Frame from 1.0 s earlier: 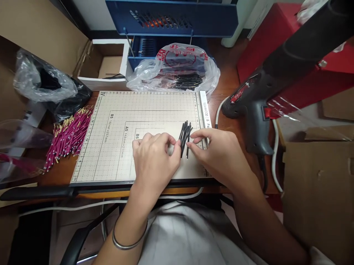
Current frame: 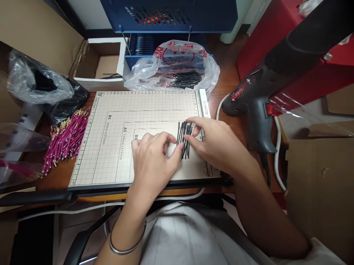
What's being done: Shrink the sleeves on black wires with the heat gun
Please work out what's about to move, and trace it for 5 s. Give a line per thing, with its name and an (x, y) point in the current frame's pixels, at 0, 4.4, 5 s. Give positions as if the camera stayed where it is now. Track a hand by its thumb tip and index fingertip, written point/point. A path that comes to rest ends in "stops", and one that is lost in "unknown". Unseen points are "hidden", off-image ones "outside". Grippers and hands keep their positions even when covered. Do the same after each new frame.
left hand: (178, 144)/(174, 147) (188, 151)/(175, 155) (186, 158)/(172, 156)
right hand: (189, 135)/(185, 128) (165, 167)/(178, 171) (192, 129)/(189, 123)

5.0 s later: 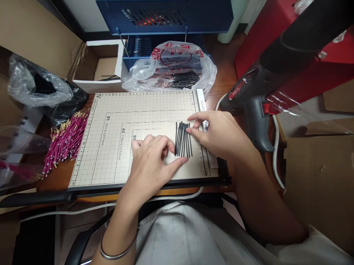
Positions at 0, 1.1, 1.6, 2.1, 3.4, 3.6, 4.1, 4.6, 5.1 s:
bunch of short black wires: (183, 139) (183, 138) (183, 138) (183, 135) (183, 132) (183, 132) (183, 134) (182, 135) (182, 139)
left hand: (184, 158)/(170, 155) (186, 156)/(170, 156) (187, 149)/(180, 146) (186, 148)/(186, 159) (181, 149)/(180, 162) (179, 150)/(181, 163) (180, 151)/(182, 164) (177, 149)/(180, 161) (172, 143)/(167, 151)
right hand: (190, 128)/(186, 123) (189, 124)/(184, 124) (182, 119)/(186, 118) (176, 139)/(182, 138) (173, 141)/(179, 139) (171, 139)/(176, 138) (175, 134)/(179, 138) (182, 121)/(184, 132) (198, 140)/(193, 144)

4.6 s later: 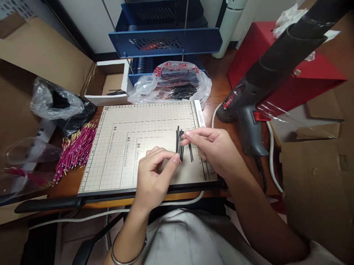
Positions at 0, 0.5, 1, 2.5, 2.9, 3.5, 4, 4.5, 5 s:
bunch of short black wires: (181, 143) (182, 146) (181, 146) (179, 152) stops
left hand: (177, 155)/(180, 166) (173, 150)/(169, 157) (171, 151)/(173, 152) (172, 156)/(176, 149) (175, 167)/(182, 153) (182, 171)/(183, 152) (184, 170)/(183, 149) (187, 171)/(182, 146) (187, 172)/(183, 147)
right hand: (181, 131)/(183, 140) (197, 146)/(192, 150) (192, 148)/(187, 146) unknown

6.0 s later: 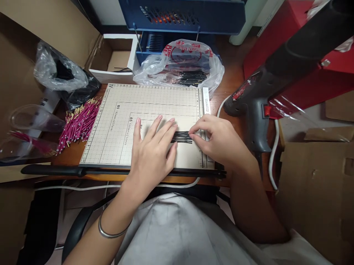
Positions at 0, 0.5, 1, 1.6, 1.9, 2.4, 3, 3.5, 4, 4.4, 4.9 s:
left hand: (175, 141)/(180, 126) (189, 159)/(185, 136) (189, 161)/(186, 135) (179, 155)/(173, 127) (179, 156)/(171, 130) (178, 157)/(171, 130) (188, 162)/(179, 133) (192, 161)/(183, 131) stops
right hand: (194, 134)/(188, 137) (195, 136)/(189, 139) (196, 136)/(191, 138) (203, 136)/(199, 131) (200, 137)/(198, 127) (201, 141)/(199, 127) (201, 146)/(196, 128) (202, 132)/(201, 119) (203, 135)/(198, 121) (202, 134)/(198, 121) (201, 133)/(204, 115)

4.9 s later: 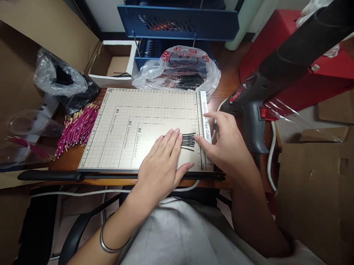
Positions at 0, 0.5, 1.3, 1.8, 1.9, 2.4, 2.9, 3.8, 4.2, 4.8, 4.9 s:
bunch of short black wires: (187, 141) (187, 141) (187, 141) (184, 141) (184, 141) (180, 140) (180, 140) (180, 140) (180, 139) (184, 139) (184, 140)
left hand: (192, 163)/(182, 134) (193, 163)/(182, 134) (192, 162)/(183, 133) (185, 160)/(186, 139) (185, 160)/(185, 142) (181, 162)/(183, 155) (183, 163)/(185, 150) (183, 163)/(186, 150) (182, 161)/(185, 147) (189, 157)/(188, 134) (190, 157)/(187, 133)
right hand: (200, 136)/(202, 118) (201, 132)/(202, 115) (199, 135)/(201, 116) (201, 140)/(201, 121) (201, 139)/(201, 121) (201, 141)/(201, 122) (201, 144)/(200, 123) (201, 138)/(201, 122) (200, 137)/(202, 121) (199, 133)/(202, 118) (199, 132)/(202, 117)

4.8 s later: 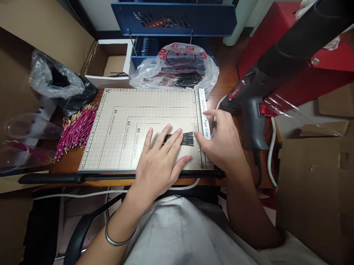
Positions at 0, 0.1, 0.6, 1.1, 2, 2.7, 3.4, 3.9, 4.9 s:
bunch of short black wires: (183, 138) (183, 139) (183, 139) (183, 139) (182, 139) (182, 139) (184, 148) (161, 141) (113, 71)
left hand: (189, 156)/(187, 133) (189, 156)/(186, 132) (189, 156)/(187, 131) (188, 156)/(186, 135) (185, 156)/(185, 139) (179, 147)/(179, 133) (164, 147)/(169, 155) (141, 140)/(148, 147) (120, 64)/(110, 67)
right hand: (198, 131)/(201, 116) (198, 131)/(201, 116) (198, 130)/(201, 115) (200, 135)/(201, 119) (197, 138)/(200, 120) (199, 136)/(204, 121) (192, 108)/(196, 89) (191, 101)/(193, 94) (189, 107)/(191, 114)

